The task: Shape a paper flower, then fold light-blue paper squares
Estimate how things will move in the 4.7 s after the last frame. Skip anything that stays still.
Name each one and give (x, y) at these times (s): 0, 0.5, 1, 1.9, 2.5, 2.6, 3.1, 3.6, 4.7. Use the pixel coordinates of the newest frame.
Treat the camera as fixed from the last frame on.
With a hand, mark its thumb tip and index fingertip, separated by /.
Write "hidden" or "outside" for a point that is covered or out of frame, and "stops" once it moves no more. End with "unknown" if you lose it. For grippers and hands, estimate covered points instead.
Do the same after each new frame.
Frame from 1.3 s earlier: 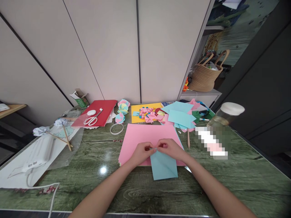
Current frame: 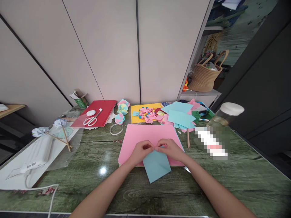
light-blue paper square: (157, 166) (163, 150) (158, 160) (150, 151) (156, 168) (157, 168) (161, 149) (160, 165) (158, 162)
left hand: (153, 149)/(154, 150) (147, 141)/(146, 142) (153, 147)/(153, 147) (145, 138)/(146, 140) (155, 151)/(154, 151) (154, 151)/(154, 151) (142, 137)/(142, 138) (154, 149)/(153, 149) (153, 147)/(152, 147)
right hand: (156, 148)/(157, 151) (166, 138)/(167, 141) (159, 146)/(158, 147) (166, 138)/(166, 141) (157, 149)/(157, 151) (157, 148)/(157, 151) (166, 136)/(167, 139) (159, 147)/(157, 148) (158, 145)/(159, 147)

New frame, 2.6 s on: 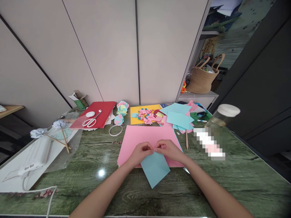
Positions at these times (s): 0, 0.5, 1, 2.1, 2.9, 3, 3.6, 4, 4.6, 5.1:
light-blue paper square: (156, 169) (160, 150) (159, 166) (157, 163) (161, 150) (159, 154) (159, 169) (147, 148) (157, 167) (157, 169)
left hand: (153, 152)/(153, 152) (141, 138)/(141, 139) (153, 150)/(152, 150) (152, 148)/(151, 148) (143, 139)/(143, 140) (145, 139)/(145, 141) (154, 152)/(152, 153) (142, 138)/(139, 140) (152, 149)/(151, 149) (152, 149)/(150, 140)
right hand: (156, 149)/(156, 151) (165, 137)/(166, 140) (158, 148)/(156, 149) (157, 146)/(157, 148) (165, 136)/(165, 139) (162, 139)/(163, 142) (156, 151)/(155, 152) (166, 142)/(166, 143) (154, 148)/(148, 141) (152, 148)/(149, 141)

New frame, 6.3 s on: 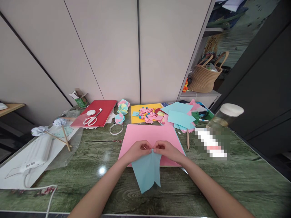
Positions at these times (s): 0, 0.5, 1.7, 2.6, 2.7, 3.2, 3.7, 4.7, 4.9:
light-blue paper square: (145, 171) (146, 173) (146, 180) (149, 174) (149, 174) (153, 160) (150, 158) (151, 142) (151, 143)
left hand: (152, 151)/(153, 150) (153, 153)/(154, 152) (155, 159)/(153, 162) (155, 155)/(153, 157) (155, 154)/(154, 156) (152, 150)/(148, 152) (150, 146)/(147, 149) (145, 140)/(147, 135) (148, 142)/(149, 138)
right hand: (154, 150)/(155, 152) (157, 151)/(157, 152) (156, 156)/(156, 158) (156, 151)/(155, 153) (156, 151)/(155, 153) (159, 141)/(161, 145) (160, 137)/(163, 142) (166, 132)/(168, 138) (167, 131)/(168, 138)

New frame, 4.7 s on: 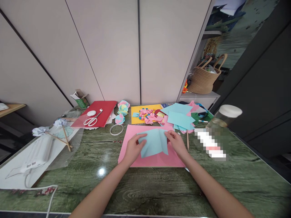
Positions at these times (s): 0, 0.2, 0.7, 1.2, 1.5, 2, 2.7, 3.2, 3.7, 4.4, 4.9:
light-blue paper square: (151, 143) (151, 143) (151, 143) (151, 140) (151, 139) (153, 141) (149, 138) (146, 134) (145, 134) (151, 137) (151, 132)
narrow light-blue paper strip: hidden hidden hidden hidden hidden hidden (165, 134) (160, 131) (165, 127) hidden hidden
left hand: (145, 140)/(147, 135) (148, 143)/(149, 138) (148, 143)/(148, 136) (148, 143)/(149, 136) (149, 144)/(150, 138) (152, 148)/(152, 139) (148, 143)/(148, 135) (146, 142)/(146, 135) (146, 143)/(145, 132) (149, 147)/(150, 136) (144, 137)/(152, 135)
right hand: (166, 132)/(167, 139) (166, 132)/(168, 139) (168, 131)/(169, 138) (164, 133)/(160, 135) (164, 133)/(159, 137) (161, 136)/(155, 138) (168, 132)/(166, 135) (164, 134)/(163, 135) (168, 132)/(168, 133) (170, 134)/(173, 120) (162, 139)/(159, 139)

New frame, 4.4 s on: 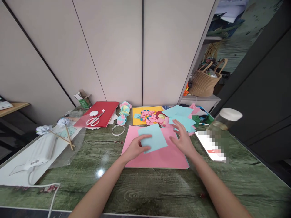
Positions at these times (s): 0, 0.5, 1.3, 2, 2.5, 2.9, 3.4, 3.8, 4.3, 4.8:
light-blue paper square: (153, 138) (153, 132) (154, 152) (154, 152) (154, 146) stops
left hand: (151, 147)/(152, 137) (146, 138)/(154, 136) (152, 146)/(154, 140) (154, 151)/(155, 144) (152, 144)/(151, 141) (152, 144)/(152, 141) (151, 143)/(153, 143) (150, 141)/(152, 144) stops
right hand: (172, 136)/(174, 122) (163, 140)/(160, 140) (161, 147)/(165, 149) (161, 146)/(164, 147) (157, 145)/(156, 145) (157, 144)/(156, 145) (157, 144)/(157, 147) stops

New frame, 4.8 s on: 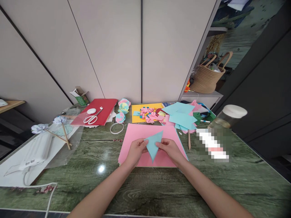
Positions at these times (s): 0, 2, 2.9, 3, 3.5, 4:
light-blue paper square: (154, 145) hidden (129, 133) stops
right hand: (157, 143)/(157, 146) (173, 134)/(173, 126) (179, 136)/(177, 139) (179, 135)/(177, 140) (178, 134)/(176, 132) (176, 135)/(174, 136)

